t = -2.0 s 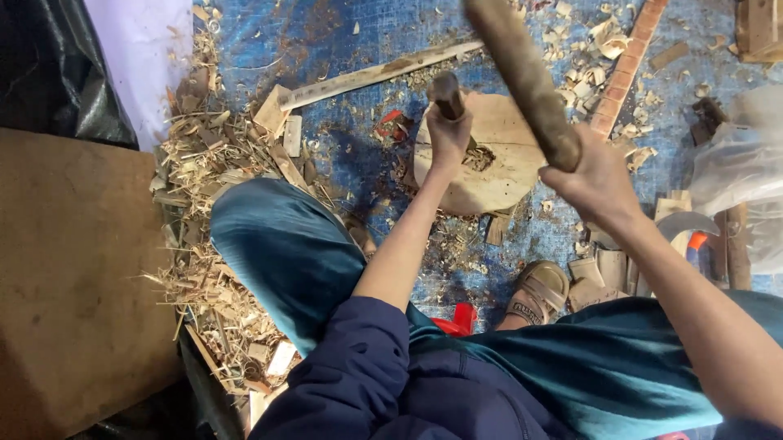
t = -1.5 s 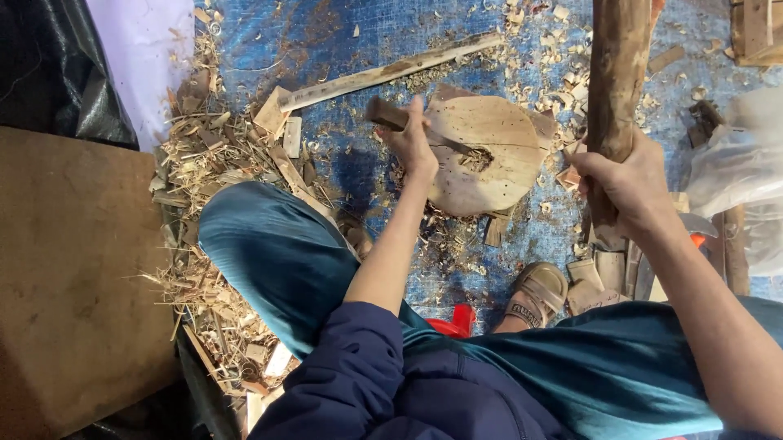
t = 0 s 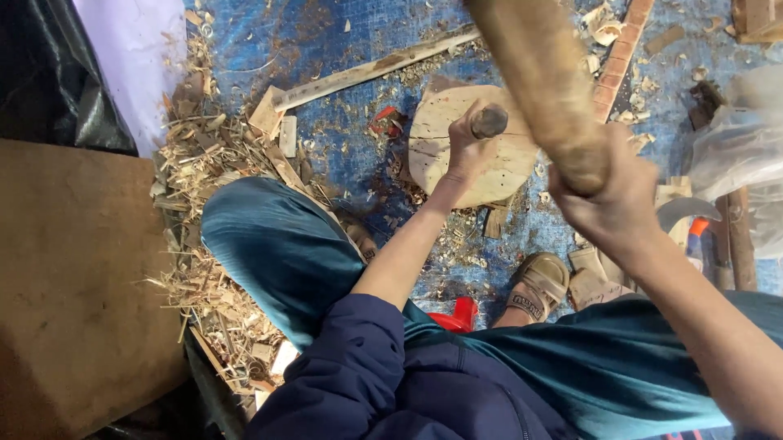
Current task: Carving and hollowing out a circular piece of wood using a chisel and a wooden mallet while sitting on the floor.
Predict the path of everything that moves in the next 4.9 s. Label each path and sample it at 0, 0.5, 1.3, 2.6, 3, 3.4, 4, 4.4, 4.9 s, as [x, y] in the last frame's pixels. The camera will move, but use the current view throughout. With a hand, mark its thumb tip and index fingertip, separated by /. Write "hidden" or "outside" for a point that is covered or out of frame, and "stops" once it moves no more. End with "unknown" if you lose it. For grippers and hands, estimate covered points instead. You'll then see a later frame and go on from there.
wooden club mallet: [544, 86] [482, 112] [495, 95] [547, 79] [506, 88] [498, 103] [585, 91] [623, 96] [606, 97]
wooden-handled chisel: [487, 125] [483, 124] [477, 122] [470, 91] [473, 106] [463, 105] [447, 103] [421, 103] [436, 124]
left hand: [506, 130]/[494, 101] [499, 122]/[495, 109] [490, 122]/[496, 109] [454, 72]/[485, 71] [482, 116]/[488, 112] [505, 123]/[498, 132] [467, 84]/[463, 94] [439, 78]/[438, 94] [461, 107]/[457, 117]
right hand: [553, 165]/[581, 148] [528, 189]/[543, 164] [529, 185]/[542, 158] [547, 170]/[561, 153] [544, 176]/[560, 160] [551, 182]/[567, 168] [562, 165]/[572, 146] [589, 156]/[605, 148] [577, 162]/[588, 148]

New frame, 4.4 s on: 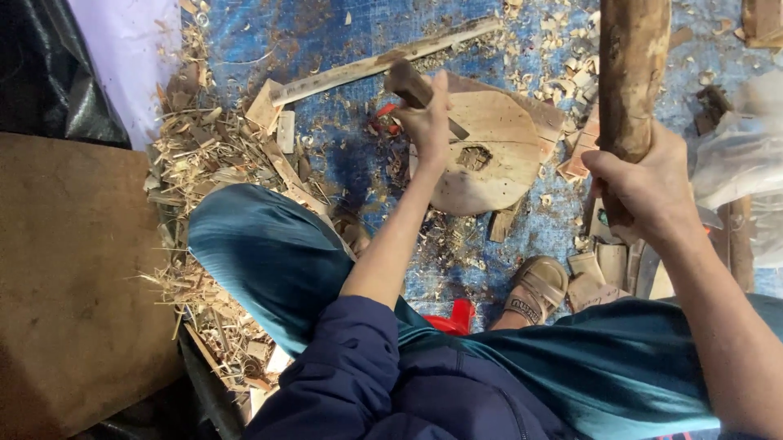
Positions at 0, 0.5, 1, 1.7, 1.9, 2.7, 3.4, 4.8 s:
wooden club mallet: [629, 98] [612, 98] [599, 99] [474, 93] [465, 120] [586, 86] [611, 96] [455, 149]
wooden-handled chisel: [423, 100] [438, 122] [447, 127] [446, 132] [439, 133] [414, 130] [427, 122] [459, 115]
left hand: [442, 75]/[441, 92] [464, 105]/[460, 115] [471, 115]/[466, 120] [436, 122]/[447, 116] [471, 126]/[468, 124] [412, 104]/[406, 108] [441, 98]/[434, 106] [492, 123]/[477, 120]
right hand: [593, 158]/[610, 150] [580, 164]/[592, 150] [573, 168]/[584, 150] [521, 183]/[541, 152] [525, 193]/[532, 167] [565, 165]/[576, 141] [587, 159]/[600, 143] [518, 204]/[527, 177]

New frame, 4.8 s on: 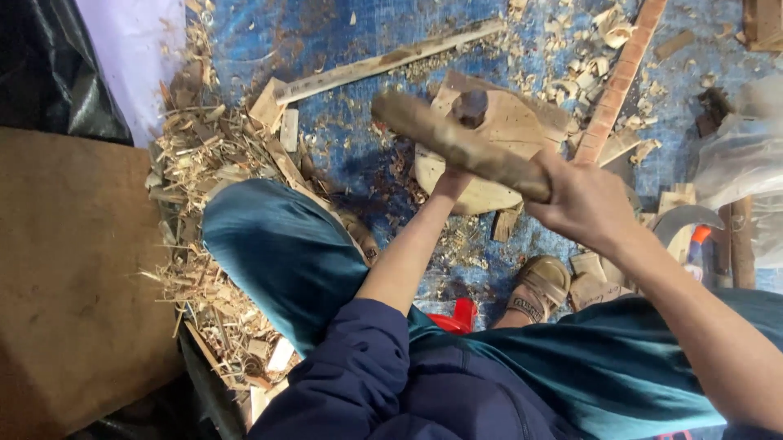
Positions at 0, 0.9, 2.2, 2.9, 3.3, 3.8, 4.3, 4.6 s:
wooden club mallet: [465, 147] [597, 161] [563, 87] [599, 114] [578, 104] [566, 107] [568, 124] [571, 122]
wooden-handled chisel: [470, 112] [412, 154] [429, 176] [379, 129] [417, 173] [420, 171] [415, 148] [416, 133]
round wooden disc with hole: [480, 153] [480, 153] [480, 117] [471, 115] [477, 114] [470, 116] [475, 112] [476, 108]
rectangular wooden support block: [552, 119] [552, 119] [530, 53] [523, 56] stops
left hand: [503, 121]/[488, 118] [413, 123]/[403, 126] [428, 141]/[417, 153] [398, 114]/[395, 121] [418, 140]/[414, 146] [431, 141]/[423, 144] [428, 123]/[417, 115] [436, 123]/[424, 122]
right hand: [528, 205]/[537, 177] [560, 199]/[571, 195] [541, 119]/[544, 119] [564, 125]/[568, 128] [548, 125]/[554, 126] [538, 133]/[544, 132] [536, 142]/[539, 142] [533, 141]/[538, 142]

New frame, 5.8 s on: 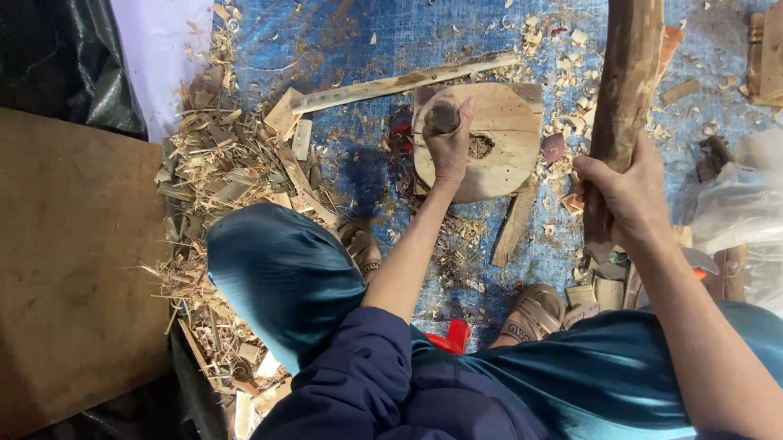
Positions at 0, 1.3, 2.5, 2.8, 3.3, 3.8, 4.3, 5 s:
wooden club mallet: [621, 112] [602, 118] [502, 99] [555, 94] [521, 103] [521, 105] [484, 99] [547, 85]
wooden-handled chisel: [444, 122] [451, 129] [451, 114] [435, 112] [445, 122] [454, 123] [457, 121] [466, 113]
left hand: [471, 105]/[456, 91] [476, 111]/[469, 117] [470, 101]/[471, 100] [445, 94]/[437, 93] [467, 105]/[461, 106] [477, 110]/[470, 107] [477, 113]/[478, 108] [487, 112]/[479, 105]
right hand: [579, 166]/[602, 139] [564, 169]/[583, 143] [533, 180]/[546, 151] [560, 178]/[574, 143] [547, 186]/[561, 155] [549, 187]/[559, 157] [530, 172]/[545, 144] [533, 140]/[562, 105]

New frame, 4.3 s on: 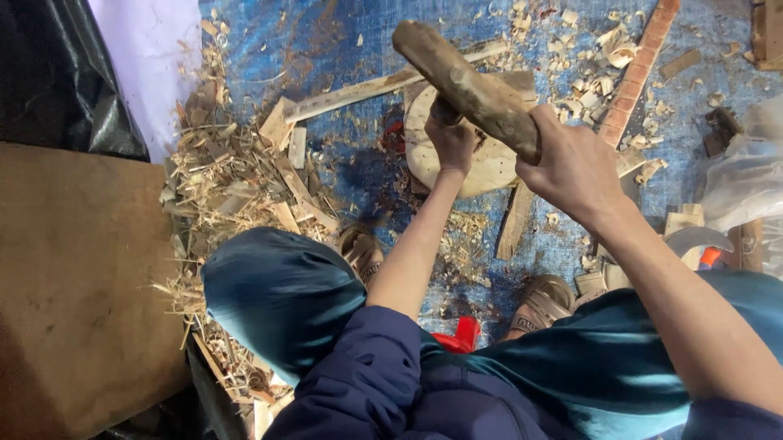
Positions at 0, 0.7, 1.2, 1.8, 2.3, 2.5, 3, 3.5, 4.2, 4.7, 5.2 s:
wooden club mallet: [470, 92] [528, 74] [474, 67] [467, 67] [513, 67] [459, 74] [468, 60] [529, 74] [601, 97] [594, 97] [587, 89]
wooden-handled chisel: [448, 115] [455, 106] [453, 101] [443, 100] [454, 100] [458, 104] [449, 99] [431, 96] [426, 101] [443, 103] [448, 113]
left hand: [467, 105]/[468, 100] [477, 103]/[468, 97] [472, 101]/[470, 97] [459, 90]/[459, 87] [470, 105]/[467, 103] [481, 103]/[475, 99] [468, 99]/[467, 99] [448, 83]/[450, 91] [442, 75]/[440, 95] [468, 89]/[465, 93] [470, 102]/[463, 100]
right hand: [523, 162]/[535, 133] [518, 131]/[544, 93] [527, 143]/[537, 118] [514, 148]/[520, 120] [525, 126]/[543, 107] [517, 145]/[524, 120] [522, 138]/[532, 108] [522, 139]/[537, 110] [560, 137]/[581, 122] [563, 144]/[584, 127] [563, 142]/[581, 118]

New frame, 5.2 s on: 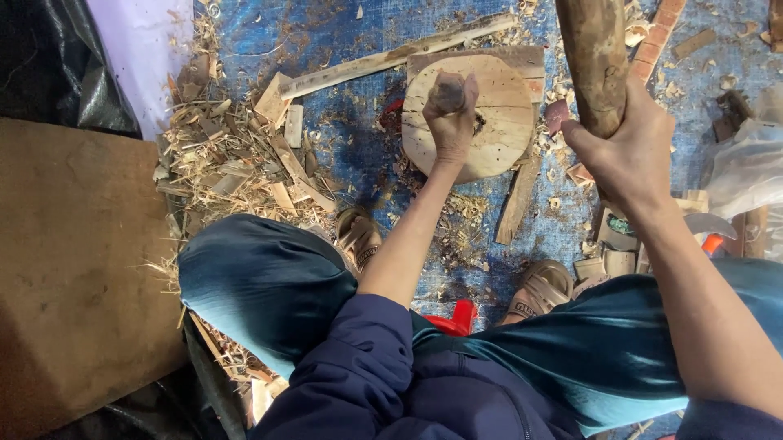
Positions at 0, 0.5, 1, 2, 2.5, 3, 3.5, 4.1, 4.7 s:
wooden club mallet: [596, 71] [541, 61] [505, 59] [480, 50] [515, 52] [633, 71] [621, 79] [615, 84] [596, 79]
wooden-handled chisel: [450, 98] [473, 85] [470, 79] [462, 70] [457, 60] [432, 60] [423, 109] [442, 116] [489, 129]
left hand: [474, 86]/[467, 84] [494, 88]/[478, 58] [489, 83]/[482, 87] [484, 74]/[480, 63] [463, 74]/[471, 79] [448, 37]/[443, 44] [437, 87]/[431, 88] [474, 102]/[460, 110] [516, 129]/[501, 133]
right hand: [570, 127]/[589, 102] [546, 111]/[577, 93] [529, 116]/[551, 86] [525, 128]/[532, 101] [526, 118]/[545, 95] [587, 109]/[611, 82] [566, 116]/[603, 93] [568, 117]/[598, 97] [556, 121]/[584, 106]

